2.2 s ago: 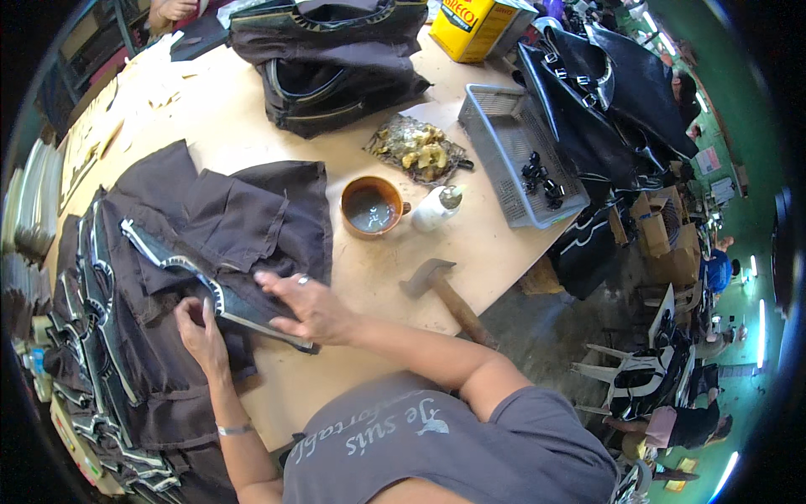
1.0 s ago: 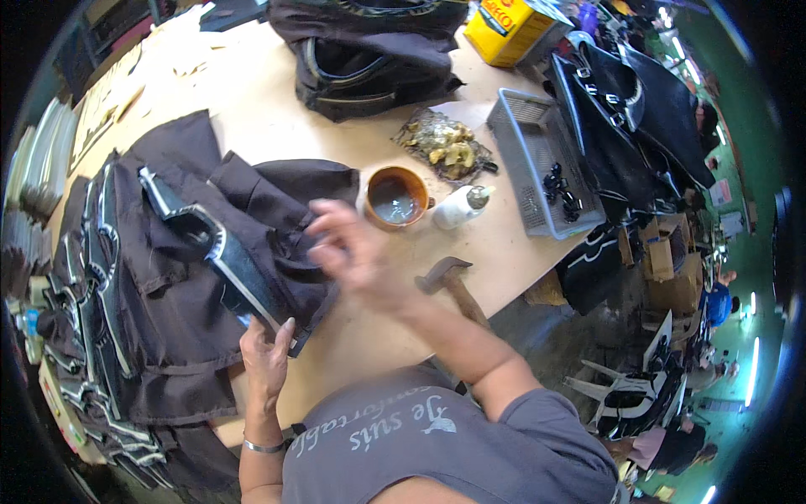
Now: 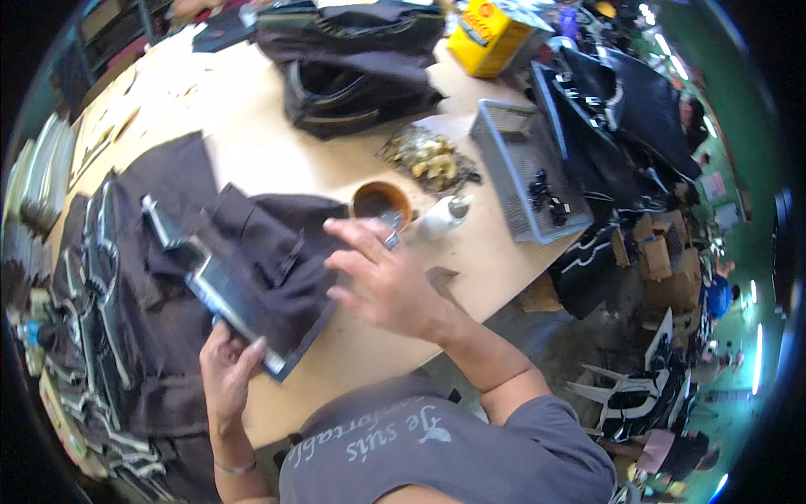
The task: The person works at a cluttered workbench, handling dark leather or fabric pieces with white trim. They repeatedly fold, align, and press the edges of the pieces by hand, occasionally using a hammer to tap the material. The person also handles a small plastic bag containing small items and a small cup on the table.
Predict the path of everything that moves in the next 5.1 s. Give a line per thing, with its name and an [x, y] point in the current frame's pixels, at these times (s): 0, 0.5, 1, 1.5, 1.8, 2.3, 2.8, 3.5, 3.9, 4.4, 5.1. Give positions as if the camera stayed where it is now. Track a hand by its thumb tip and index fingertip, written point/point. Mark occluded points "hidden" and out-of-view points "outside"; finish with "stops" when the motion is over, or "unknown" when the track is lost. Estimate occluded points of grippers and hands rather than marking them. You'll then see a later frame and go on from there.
dark bag lining with white-taped leather trim: [252, 271] [242, 267] [239, 270] [246, 270] [245, 268] [258, 261] [252, 246] [243, 244] [254, 237] [255, 221] [285, 395]
left hand: [261, 342]/[257, 321] [241, 310]/[260, 298] [239, 310]/[255, 293] [250, 314]/[262, 298] [247, 311]/[261, 293] [243, 310]/[252, 302] [217, 297]/[226, 277] [237, 286]/[247, 265] [238, 285]/[249, 269] [241, 307]/[228, 287] [241, 362]/[242, 361]
right hand: [342, 295]/[339, 266] [317, 351]/[294, 324] [319, 362]/[288, 337] [324, 364]/[297, 357] [327, 351]/[315, 349] [374, 254]/[385, 216] [361, 287]/[368, 260] [310, 375]/[297, 315] [304, 346]/[282, 316] [259, 314]/[255, 299] [379, 246]/[391, 208]

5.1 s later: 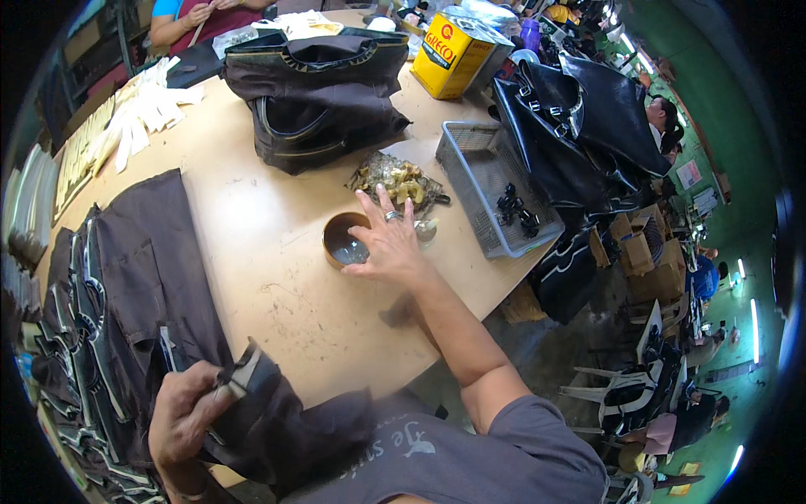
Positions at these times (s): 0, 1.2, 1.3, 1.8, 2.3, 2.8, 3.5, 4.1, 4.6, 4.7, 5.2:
dark bag lining with white-taped leather trim: [271, 422] [285, 384] [283, 385] [284, 389] [284, 392] [287, 387] [288, 393] [292, 363] [199, 302] [203, 319] [211, 332]
left hand: [227, 395]/[228, 394] [266, 318]/[281, 311] [267, 318]/[283, 308] [263, 315]/[284, 306] [258, 315]/[277, 306] [259, 320]/[277, 310] [269, 316]/[281, 300] [216, 390]/[206, 381] [145, 410]/[145, 392] [165, 396]/[166, 378] [200, 365]/[195, 346]
right hand: [350, 274]/[357, 236] [301, 334]/[282, 304] [301, 333]/[281, 300] [290, 360]/[275, 300] [290, 348]/[289, 295] [303, 351]/[299, 305] [313, 339]/[316, 271] [431, 273]/[470, 168] [198, 160]/[218, 84] [276, 213]/[278, 171] [360, 276]/[363, 251]

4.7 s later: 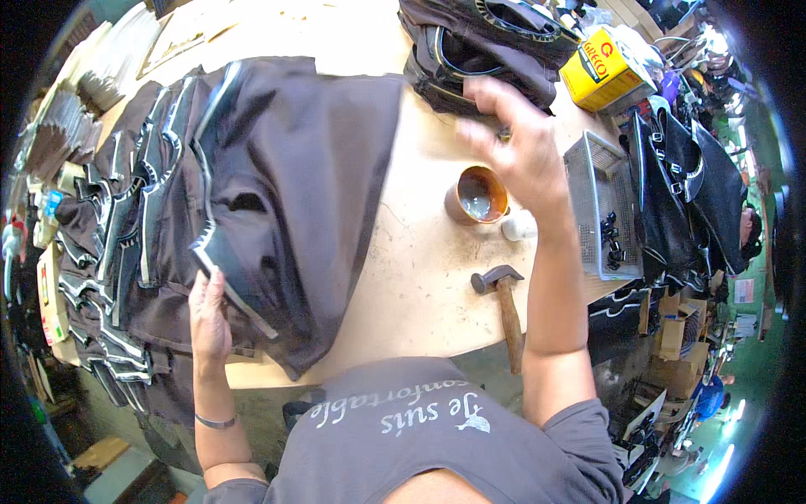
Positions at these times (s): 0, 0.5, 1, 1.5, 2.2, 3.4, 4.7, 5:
dark bag lining with white-taped leather trim: [296, 208] [307, 223] [312, 207] [315, 211] [318, 209] [299, 193] [339, 302] [338, 295]
left hand: [214, 271]/[223, 253] [280, 252]/[277, 231] [292, 234]/[296, 208] [276, 230]/[289, 212] [284, 237]/[296, 226] [278, 284]/[208, 210] [356, 228]/[363, 227] [334, 207]/[356, 212]
right hand: [457, 133]/[470, 97] [467, 233]/[479, 211] [381, 333]/[371, 292] [370, 344]/[349, 318] [366, 328]/[354, 301] [461, 226]/[474, 188] [396, 259]/[405, 213] [359, 273]/[374, 209]

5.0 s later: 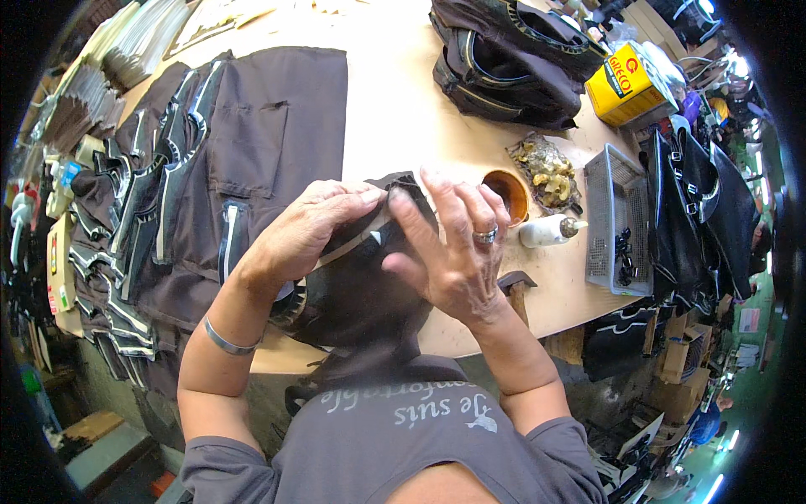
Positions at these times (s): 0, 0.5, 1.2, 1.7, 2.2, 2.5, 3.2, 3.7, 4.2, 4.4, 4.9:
dark bag lining with white-taped leather trim: [359, 283] [357, 288] [359, 290] [364, 289] [365, 287] [358, 287] [359, 293] [362, 288] [440, 287] [482, 267] [332, 136]
left hand: [363, 197]/[383, 204] [377, 206]/[395, 216] [379, 210]/[398, 225] [370, 211]/[388, 221] [375, 212]/[392, 224] [373, 214]/[391, 225] [367, 223]/[387, 232] [365, 206]/[391, 228] [396, 362]/[385, 325] [366, 308]/[354, 284] [244, 93]/[223, 69]
right hand: [382, 264]/[402, 202] [384, 269]/[408, 198] [388, 274]/[415, 194] [416, 271]/[440, 219] [446, 270]/[461, 222] [396, 297]/[412, 228] [391, 295]/[402, 236] [411, 255]/[423, 207] [581, 291]/[606, 194] [619, 217]/[610, 146] [578, 247]/[620, 226]

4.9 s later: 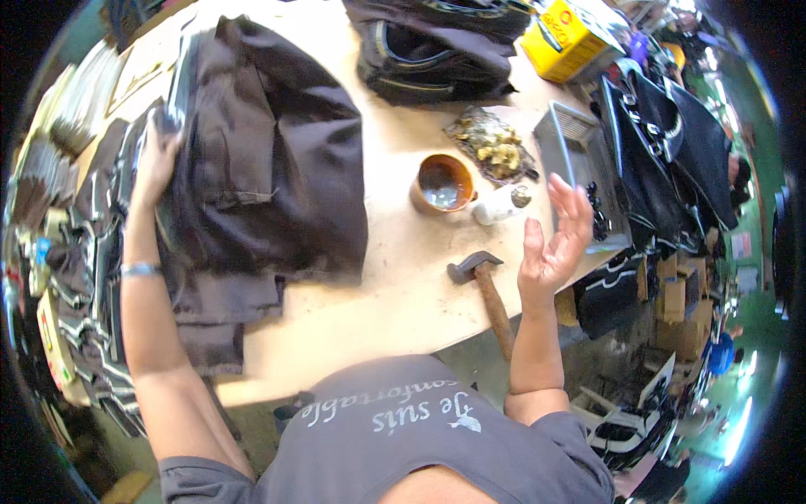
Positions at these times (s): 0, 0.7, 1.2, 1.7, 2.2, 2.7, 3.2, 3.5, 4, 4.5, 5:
orange-brown glue cup: [442, 185] [444, 186] hidden hidden hidden hidden [463, 146] stops
clear plastic cover with yellowish lumps: [491, 145] [496, 134] [470, 113] [468, 117] [466, 120] [462, 121] [470, 121] [471, 125] [470, 122] stops
left hand: [177, 138]/[153, 119] [413, 223]/[403, 175] [448, 159]/[438, 138] [440, 132]/[408, 106] [449, 142]/[432, 109] [456, 139]/[443, 109] [457, 136]/[446, 106] [457, 137]/[445, 107] [445, 139]/[430, 111] [442, 137]/[427, 109] [429, 149]/[409, 126]
right hand: [530, 218]/[573, 186] [499, 149]/[526, 110] [483, 142]/[484, 75] [475, 117]/[487, 74] [470, 124]/[459, 83] [484, 109]/[479, 88] [481, 103]/[486, 98] [492, 102]/[491, 99] [495, 73]/[482, 91] [493, 104]/[485, 99] [552, 84]/[545, 72]

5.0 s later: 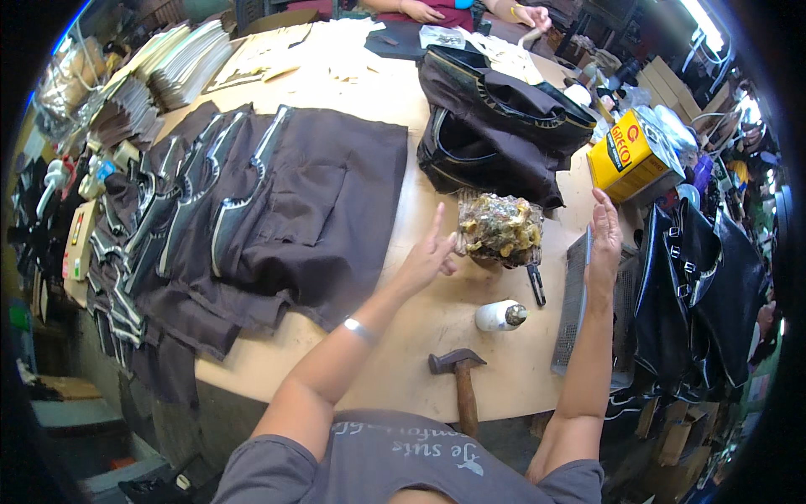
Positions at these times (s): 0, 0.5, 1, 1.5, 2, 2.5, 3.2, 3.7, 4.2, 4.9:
dark bag lining with white-taped leather trim: hidden hidden [177, 349] [177, 349] [177, 349] [177, 349] [177, 349] [174, 348] [161, 330] [57, 299]
left hand: [455, 242]/[447, 215] [357, 346]/[363, 329] [124, 308]/[121, 298] [117, 350]/[128, 345] [113, 318]/[107, 318] [122, 293]/[110, 278] [108, 297]/[101, 291] [142, 326]/[132, 316] [147, 322]/[125, 317] [30, 305]/[30, 299]
right hand: [589, 206]/[588, 192] [475, 236]/[490, 216] [327, 320]/[334, 292] [331, 315]/[338, 287] [331, 317]/[339, 289] [330, 319]/[337, 290] [338, 321]/[336, 290] [335, 319]/[334, 288] [333, 319]/[332, 290] [325, 318]/[332, 290]

